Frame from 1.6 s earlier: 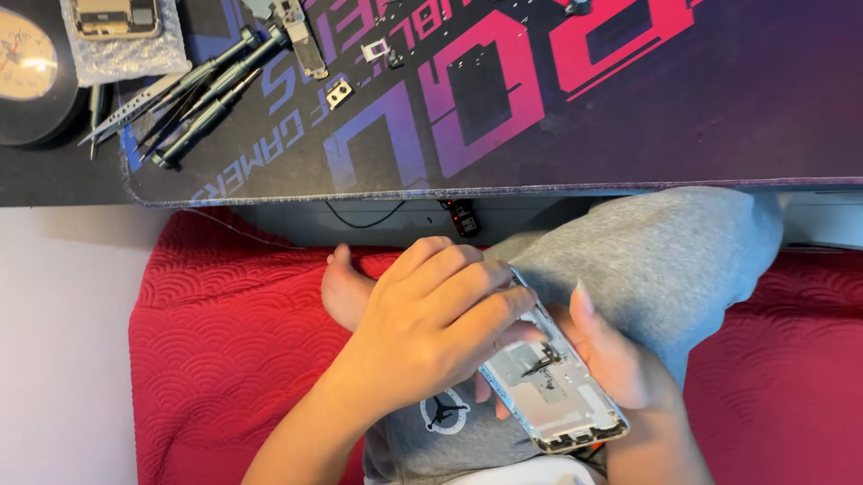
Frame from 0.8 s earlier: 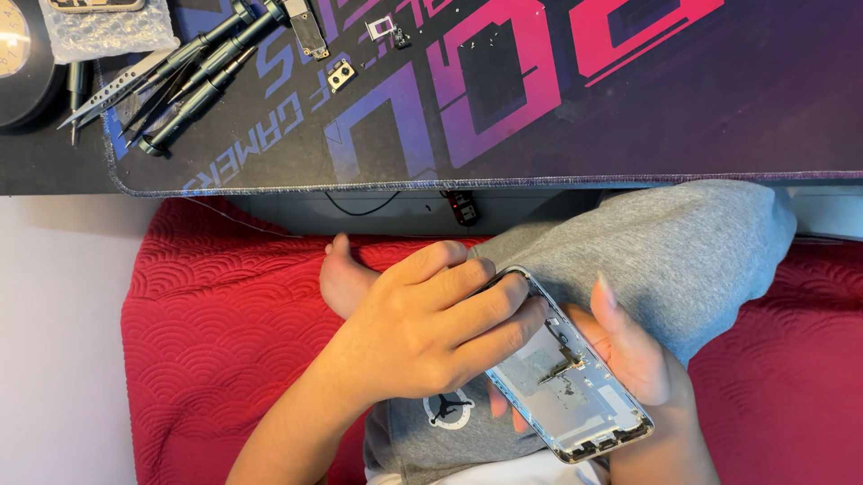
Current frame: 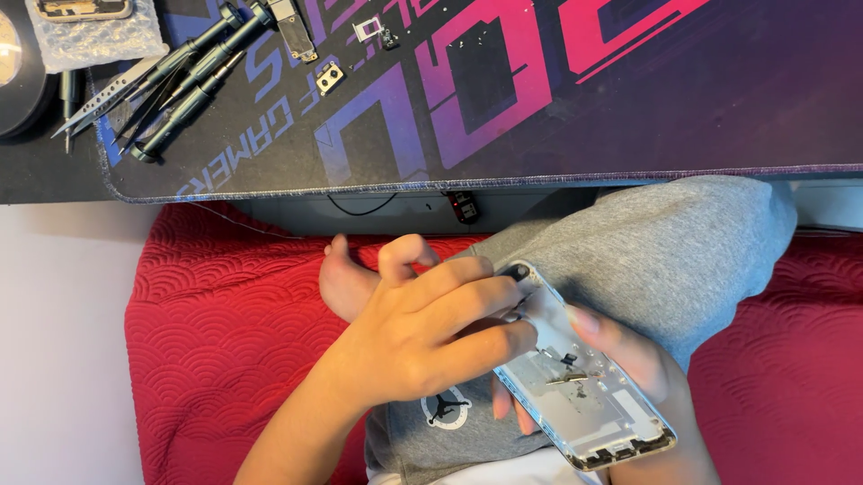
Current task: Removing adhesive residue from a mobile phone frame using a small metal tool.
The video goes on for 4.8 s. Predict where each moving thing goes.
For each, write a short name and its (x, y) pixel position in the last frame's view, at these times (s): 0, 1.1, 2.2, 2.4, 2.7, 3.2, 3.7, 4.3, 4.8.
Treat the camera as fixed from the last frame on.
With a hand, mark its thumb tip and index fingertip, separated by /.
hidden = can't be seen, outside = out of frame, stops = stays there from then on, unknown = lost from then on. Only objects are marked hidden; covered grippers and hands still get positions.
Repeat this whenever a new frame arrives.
silver phone frame: (577, 370) (579, 357) (599, 357) (596, 357) (604, 357) (596, 347) (609, 322) (626, 291) (663, 290)
black flex cable: (569, 375) (569, 367) hidden hidden outside stops
left hand: (503, 314)/(522, 333) (536, 387)/(546, 414) outside outside outside (555, 303)/(530, 282) (580, 431)/(586, 409) (571, 387)/(564, 380) (553, 356)/(528, 333)
right hand: (591, 286)/(509, 370) (609, 289)/(529, 337) (646, 285)/(512, 326) (644, 286)/(513, 326) (657, 287)/(519, 326) (663, 266)/(515, 318) (688, 248)/(538, 308) (757, 261)/(560, 267) (783, 301)/(589, 262)

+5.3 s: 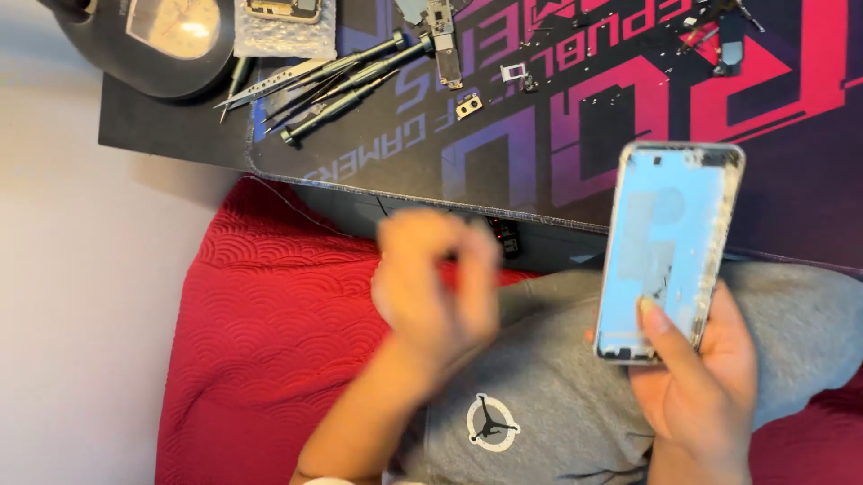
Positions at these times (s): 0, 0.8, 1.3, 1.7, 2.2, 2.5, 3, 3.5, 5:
silver phone frame: (666, 253) (592, 237) (591, 230) (599, 233) (608, 237) (590, 254) (583, 260) stops
dark green precision screwdriver: (334, 108) (334, 108) (334, 108) (342, 108) (352, 108) (571, 289) (602, 290) (604, 297) (609, 300)
dark green precision screwdriver: (364, 77) (391, 66) (348, 42) (341, 98) (333, 86) stops
left hand: (475, 232)/(467, 242) (393, 72)/(382, 60) (323, 56)/(339, 45) (357, 106)/(334, 101) (353, 111)/(337, 117) (565, 310)/(560, 288) (597, 309)/(583, 285) (602, 313)/(582, 298) (606, 318)/(588, 304)
right hand: (647, 308)/(660, 259) (593, 278)/(593, 232) (594, 269)/(591, 227) (601, 271)/(604, 229) (617, 274)/(650, 219) (619, 293)/(627, 230) (615, 297)/(624, 237) (610, 297)/(620, 236) (675, 272)/(609, 235)

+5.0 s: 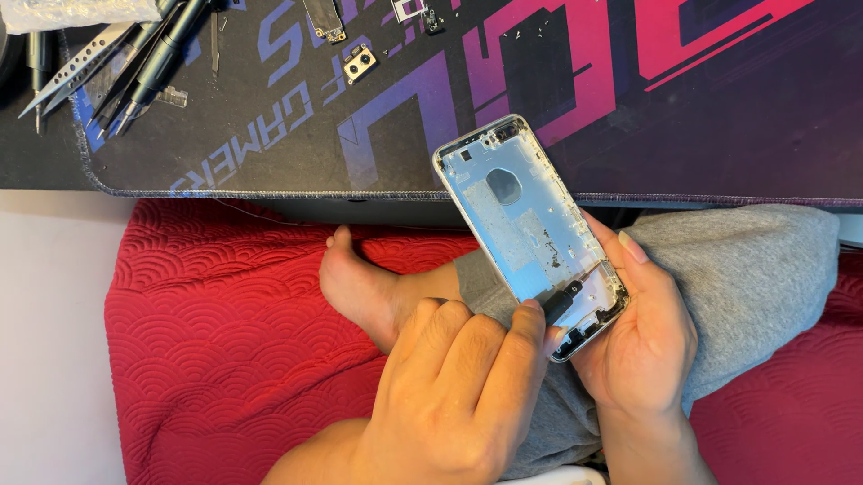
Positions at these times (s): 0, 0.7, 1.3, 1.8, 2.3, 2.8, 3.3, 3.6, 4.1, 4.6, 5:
silver phone frame: (530, 237) (534, 234) (550, 228) (563, 223) (556, 224) (554, 224) (555, 224) (555, 224) (556, 224) (666, 284) (741, 341)
dark green precision screwdriver: (553, 306) (551, 302) (578, 318) (572, 328) (573, 328) (573, 323) (570, 320) (575, 326) (571, 321) (613, 376) (705, 79)
left hand: (552, 329)/(531, 310) (527, 334)/(532, 302) (553, 338)/(547, 315) (613, 374)/(547, 315) (588, 344)/(553, 322) (588, 336)/(554, 320) (582, 336)/(547, 319) (589, 340)/(560, 321) (584, 338)/(549, 320) (617, 419)/(570, 382) (679, 99)/(680, 103)
right hand: (632, 239)/(554, 201) (623, 253)/(561, 221) (654, 263)/(600, 220) (625, 291)/(660, 271) (663, 267)/(608, 215) (662, 265)/(611, 217) (665, 267)/(613, 217) (665, 265)/(611, 216) (667, 264)/(613, 217) (755, 338)/(737, 318) (811, 409)/(789, 362)

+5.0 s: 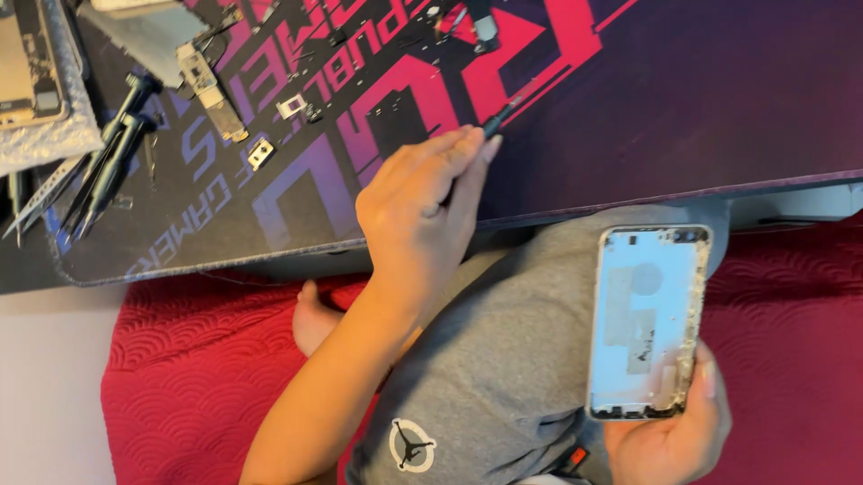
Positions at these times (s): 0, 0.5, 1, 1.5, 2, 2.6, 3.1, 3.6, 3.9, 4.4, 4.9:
silver phone frame: (647, 323) (632, 321) (634, 311) (618, 288) (623, 282) (627, 281) (626, 280) (631, 278) (632, 277) (637, 279) (632, 285)
dark green precision screwdriver: (491, 127) (532, 200) (580, 286) (636, 388) (655, 370) (654, 372) (655, 369) (655, 367) (655, 366) (656, 356) (635, 367)
left hand: (488, 140)/(480, 145) (483, 171)/(517, 83) (470, 184)/(487, 96) (637, 382)/(621, 379) (637, 384)/(640, 374) (662, 390)/(641, 374) (646, 386)/(639, 372) (652, 388)/(641, 371) (651, 389)/(641, 371) (645, 396)/(639, 358) (646, 427)/(609, 341)
right hand: (708, 375)/(690, 335) (709, 384)/(677, 331) (705, 367)/(674, 320) (673, 333)/(656, 307) (702, 323)/(673, 363) (718, 337)/(645, 329) (706, 327)/(654, 332) (708, 323)/(663, 336) (705, 320)/(667, 334) (709, 325)/(685, 367) (712, 327)/(671, 354)

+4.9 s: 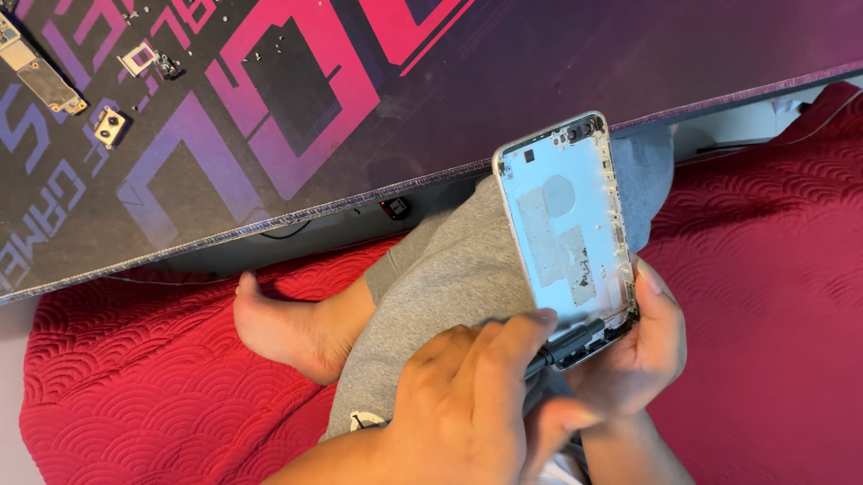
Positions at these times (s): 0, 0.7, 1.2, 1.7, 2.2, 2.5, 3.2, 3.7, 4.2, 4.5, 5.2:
silver phone frame: (566, 240) (556, 238) (555, 237) (553, 245) (552, 248) (552, 247) (525, 248) (520, 242) (527, 262) (538, 263) (548, 254)
dark green precision screwdriver: (566, 342) (558, 341) (570, 346) (380, 88) (395, 56) (403, 38) (591, 378) (612, 365) outside (398, 133) (574, 296)
left hand: (578, 419)/(540, 313) (598, 381)/(538, 317) (577, 365)/(553, 347) (391, 91)/(380, 93) (405, 95)/outside (383, 96)/outside (576, 313)/(571, 333) (576, 316)/(588, 313) outside (404, 177)/(425, 117) (581, 338)/(555, 301)
right hand: (650, 274)/(611, 309) (632, 302)/(623, 260) (645, 279)/(589, 261) (635, 276)/(561, 253) (636, 279)/(561, 251) (636, 277)/(564, 252) (694, 294)/(577, 261) (683, 281)/(558, 258) (679, 280)/(569, 246) (668, 255)/(562, 240) (621, 257)/(601, 292)

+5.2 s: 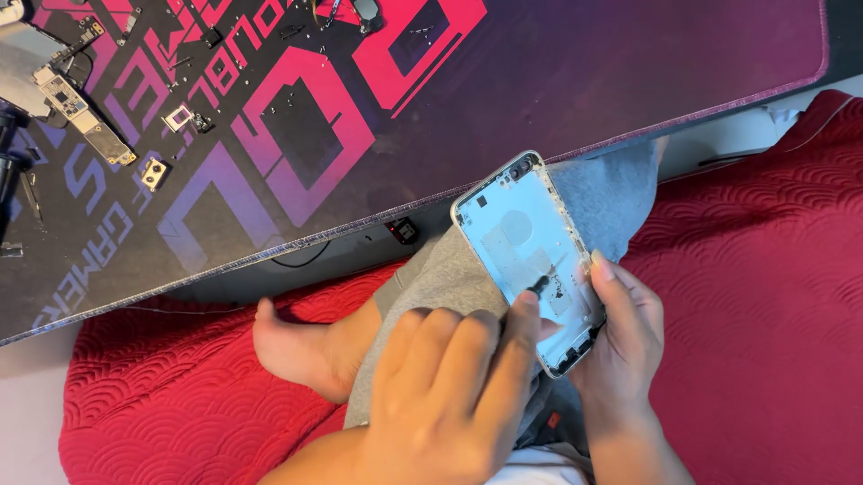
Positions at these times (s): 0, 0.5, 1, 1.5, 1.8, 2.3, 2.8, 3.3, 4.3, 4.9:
dark green precision screwdriver: (538, 288) (540, 273) (542, 272) (541, 271) (543, 270) (543, 271) (542, 270) (524, 282) (518, 276) (525, 289)
left hand: (545, 323)/(523, 294) (546, 302)/(527, 276) (554, 297)/(530, 275) (554, 299)/(529, 273) (553, 299)/(529, 273) (556, 302)/(527, 274) (544, 301)/(536, 276) (524, 304)/(506, 267) (527, 291)/(495, 262) (538, 305)/(506, 284)
right hand: (599, 263)/(582, 295) (601, 262)/(576, 282) (602, 260)/(582, 291) (600, 261)/(582, 295) (600, 262)/(579, 290) (601, 260)/(574, 286) (601, 263)/(580, 286) (599, 264)/(577, 290) (600, 261)/(563, 276) (599, 258)/(577, 294)

